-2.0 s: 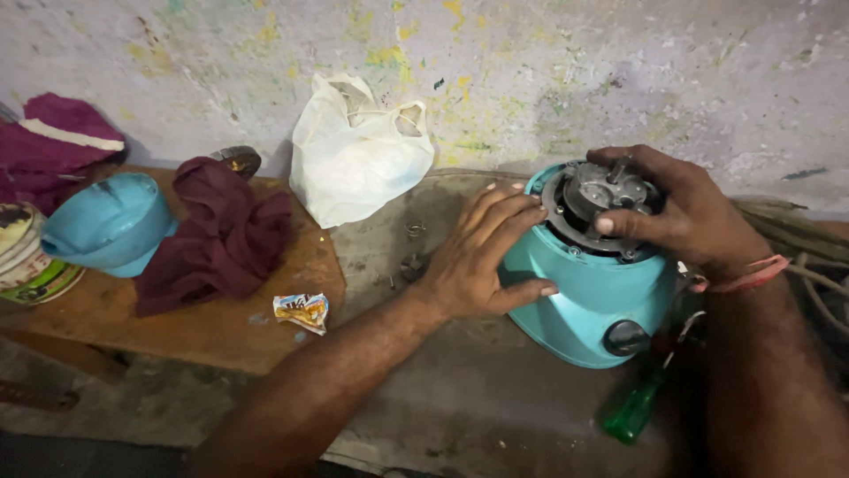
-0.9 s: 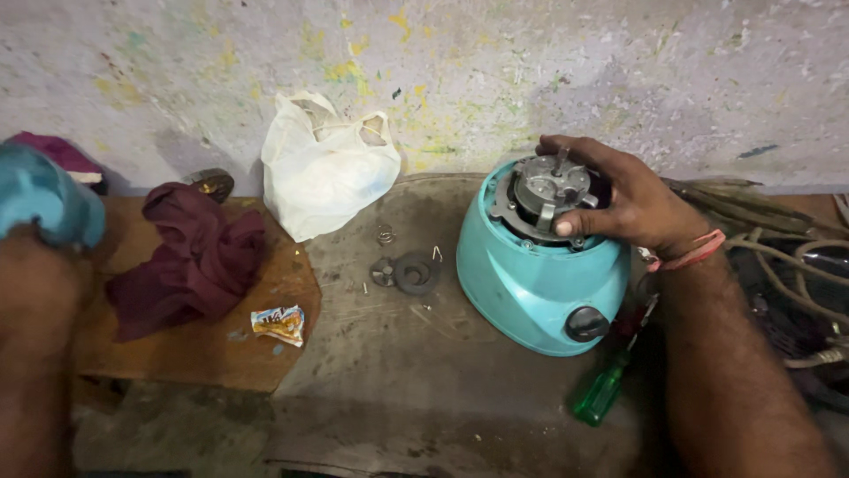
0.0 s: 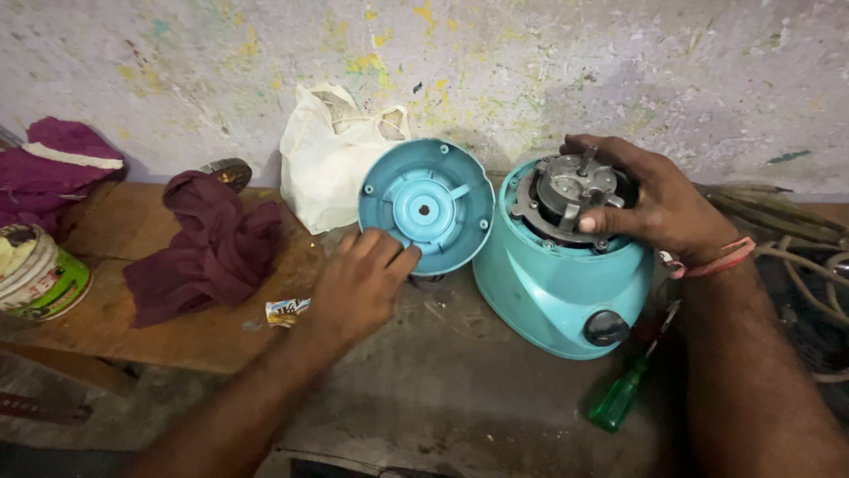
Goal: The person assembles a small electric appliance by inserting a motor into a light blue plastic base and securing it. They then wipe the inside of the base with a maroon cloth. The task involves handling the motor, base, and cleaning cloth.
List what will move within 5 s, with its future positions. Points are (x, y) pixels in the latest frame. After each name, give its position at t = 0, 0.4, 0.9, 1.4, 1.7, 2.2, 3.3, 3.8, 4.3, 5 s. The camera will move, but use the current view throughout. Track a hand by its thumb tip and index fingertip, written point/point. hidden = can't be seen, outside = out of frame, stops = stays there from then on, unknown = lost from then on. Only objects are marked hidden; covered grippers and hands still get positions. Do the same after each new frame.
light blue plastic cover: (426, 207) (416, 214) (454, 245) (442, 250) (404, 175) (402, 186) (322, 161) (407, 236) (413, 249) (413, 249)
maroon cloth: (208, 252) (208, 252) (208, 252) (208, 252) (208, 252) (208, 252) (208, 252) (208, 252) (208, 252) (130, 227)
left hand: (397, 276)/(414, 253) (396, 292)/(410, 260) (423, 331)/(444, 293) (398, 283)/(394, 174) (366, 188)/(344, 133) (373, 202)/(341, 158) (284, 196)/(304, 171) (361, 233)/(373, 224) (325, 227)/(319, 217) (114, 147)/(121, 138)
right hand: (579, 230)/(571, 144) (597, 187)/(601, 124) (518, 216)/(538, 204) (507, 225)/(524, 211) (605, 165)/(609, 150) (704, 115)/(668, 122) (638, 121)/(616, 134) (642, 124)/(616, 137) (638, 128)/(613, 138) (637, 131)/(627, 129)

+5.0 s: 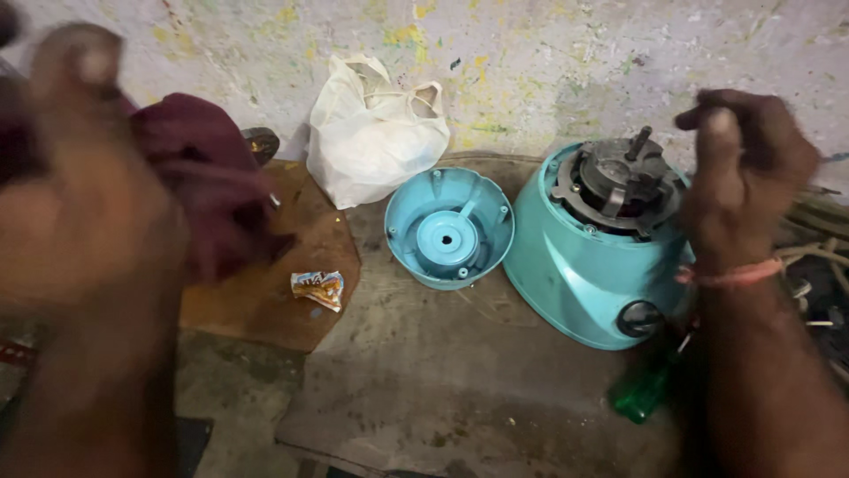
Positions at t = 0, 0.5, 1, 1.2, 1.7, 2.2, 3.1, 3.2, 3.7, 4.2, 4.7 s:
light blue plastic cover: (448, 228) (448, 228) (448, 228) (455, 223) (452, 225) (464, 205) (463, 212) stops
maroon cloth: (199, 179) (518, 349) (623, 273) (546, 288) (477, 324) (446, 310) (442, 313) (443, 311) (442, 318) (440, 317) (439, 312)
left hand: (177, 97)/(185, 88) (621, 56)/(594, 52) (433, 163)/(398, 137) (419, 209)/(419, 203) (427, 186)/(418, 156) (441, 186)/(439, 151) (438, 187)/(446, 156) (438, 186)/(446, 155) (433, 191)/(450, 165) stops
right hand: (717, 112)/(699, 111) (503, 346)/(499, 290) (574, 258)/(561, 217) (575, 274)/(573, 211) (532, 325)/(529, 300) (465, 327)/(470, 289) (461, 305)/(463, 290) (466, 303)/(463, 290) (472, 311)/(464, 296) (468, 307)/(462, 296) (468, 304)/(459, 284)

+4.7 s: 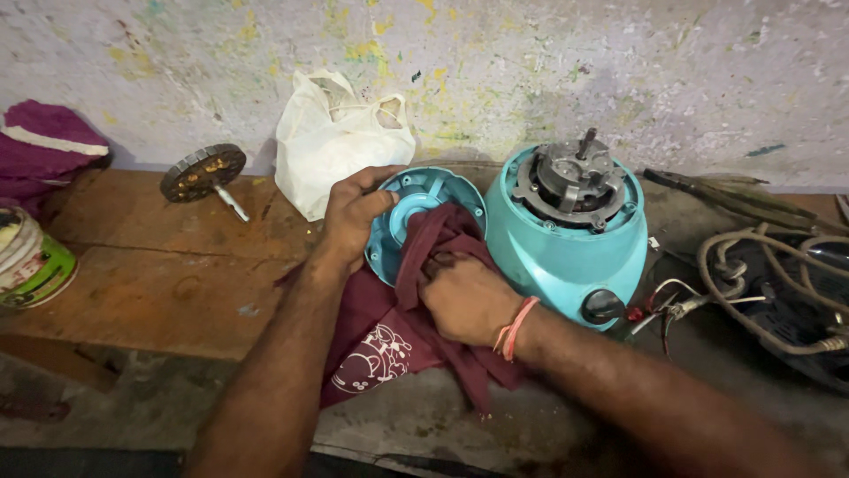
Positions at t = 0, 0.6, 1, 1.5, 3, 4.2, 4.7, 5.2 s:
light blue plastic cover: (423, 223) (419, 225) (426, 221) (427, 221) (404, 161) (407, 147) (410, 178) (400, 173)
maroon cloth: (405, 316) (405, 308) (392, 306) (396, 309) (415, 292) (414, 285) (404, 296) (405, 289)
left hand: (391, 197)/(405, 173) (389, 195)/(403, 173) (392, 201)/(404, 174) (392, 200)/(403, 174) (370, 197)/(323, 127) (370, 219)/(331, 143) (331, 189)/(393, 162) (326, 195)/(373, 165)
right hand: (434, 306)/(423, 288) (438, 289)/(423, 258) (393, 322)/(404, 287) (418, 325)/(422, 304) (435, 254)/(427, 220) (423, 247)/(414, 220) (417, 282)/(402, 259) (424, 285)/(423, 274)

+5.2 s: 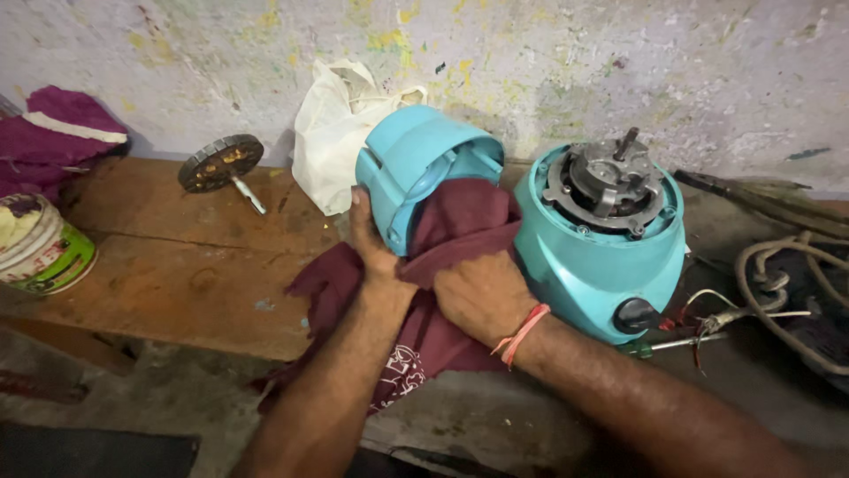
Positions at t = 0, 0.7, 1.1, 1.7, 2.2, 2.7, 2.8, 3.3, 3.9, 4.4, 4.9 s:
light blue plastic cover: (427, 173) (436, 177) (441, 174) (443, 181) (445, 181) (429, 180) (422, 178) (426, 168) (426, 181) (458, 184) (455, 194)
maroon cloth: (424, 289) (427, 291) (421, 296) (416, 308) (424, 305) (422, 300) (421, 298) (437, 296) (441, 308) (418, 305) (417, 308)
left hand: (348, 192)/(396, 162) (365, 195)/(412, 171) (366, 194)/(418, 174) (370, 195)/(427, 176) (374, 198)/(436, 177) (345, 192)/(399, 163) (342, 194)/(404, 161) (330, 184)/(393, 155) (337, 191)/(390, 154) (373, 192)/(425, 173) (378, 189)/(436, 176)
right hand: (443, 286)/(443, 274) (452, 284)/(457, 278) (426, 309)/(429, 284) (424, 302)/(441, 279) (439, 303)/(450, 266) (444, 284)/(440, 272) (451, 275)/(447, 261) (466, 259)/(452, 225) (501, 255)/(486, 240) (418, 296)/(430, 277) (429, 295)/(421, 284)

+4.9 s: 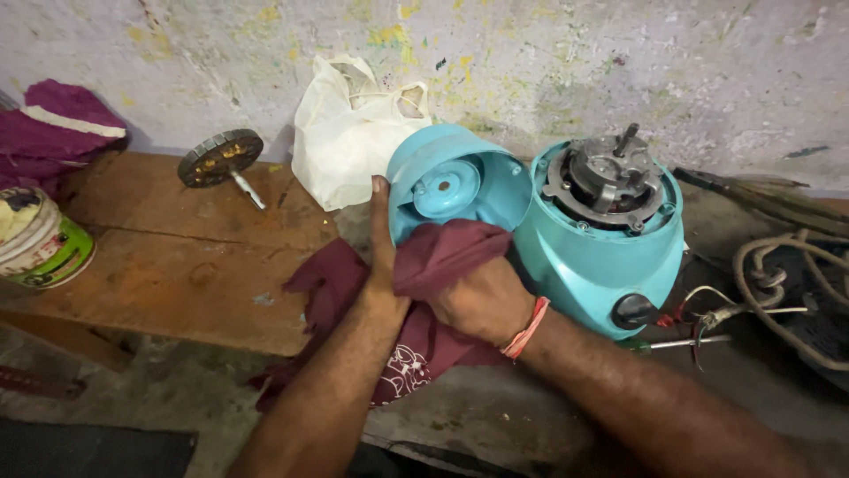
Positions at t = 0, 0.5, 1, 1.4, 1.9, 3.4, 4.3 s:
light blue plastic cover: (456, 189) (460, 189) (442, 179) (461, 193) (448, 179) (434, 177) (437, 180)
maroon cloth: (418, 303) (419, 302) (424, 297) (420, 324) (423, 309) (417, 297) (414, 301)
left hand: (379, 183)/(437, 170) (376, 187)/(438, 174) (354, 187)/(403, 184) (364, 191)/(416, 159) (385, 187)/(408, 166) (357, 193)/(402, 185) (359, 194)/(415, 174)
right hand: (430, 289)/(422, 278) (432, 292)/(427, 283) (441, 286)/(452, 275) (459, 255)/(450, 233) (450, 255)/(439, 235) (433, 299)/(432, 282) (434, 322)/(443, 309)

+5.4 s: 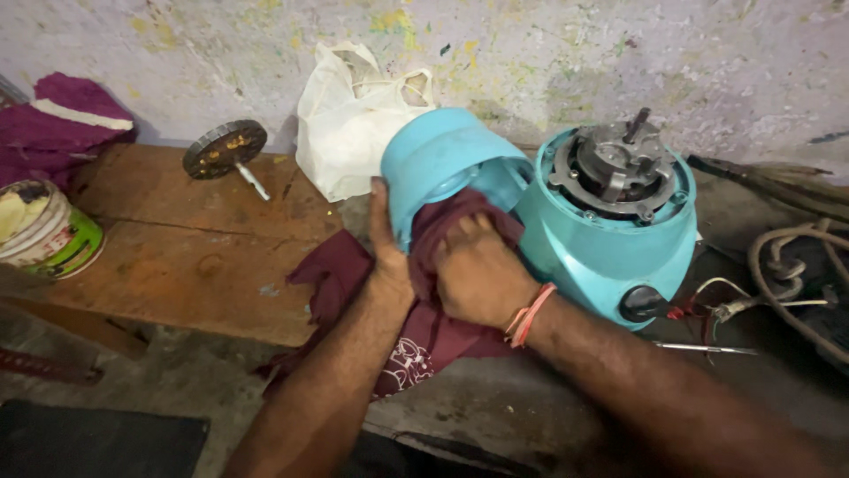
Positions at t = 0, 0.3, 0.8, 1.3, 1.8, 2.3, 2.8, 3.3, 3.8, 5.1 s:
light blue plastic cover: (452, 175) (433, 171) (451, 167) (432, 173) (449, 164) (429, 166) (438, 173) (444, 169) (459, 167) (458, 165)
maroon cloth: (424, 295) (417, 297) (421, 289) (439, 298) (442, 284) (438, 283) (426, 290) (425, 297) (428, 298) (434, 298)
left hand: (372, 182)/(427, 163) (347, 186)/(405, 161) (370, 181)/(442, 168) (348, 182)/(410, 155) (356, 182)/(419, 154) (341, 184)/(399, 150) (359, 181)/(417, 154) (358, 183)/(417, 160) (377, 188)/(434, 166) (375, 182)/(421, 165)
right hand: (446, 284)/(450, 263) (434, 317)/(440, 288) (435, 298)/(442, 270) (459, 274)/(456, 249) (463, 258)/(465, 253) (461, 254)/(455, 238) (448, 282)/(450, 275) (422, 277)/(436, 263) (436, 274)/(442, 255) (435, 248)/(426, 220)

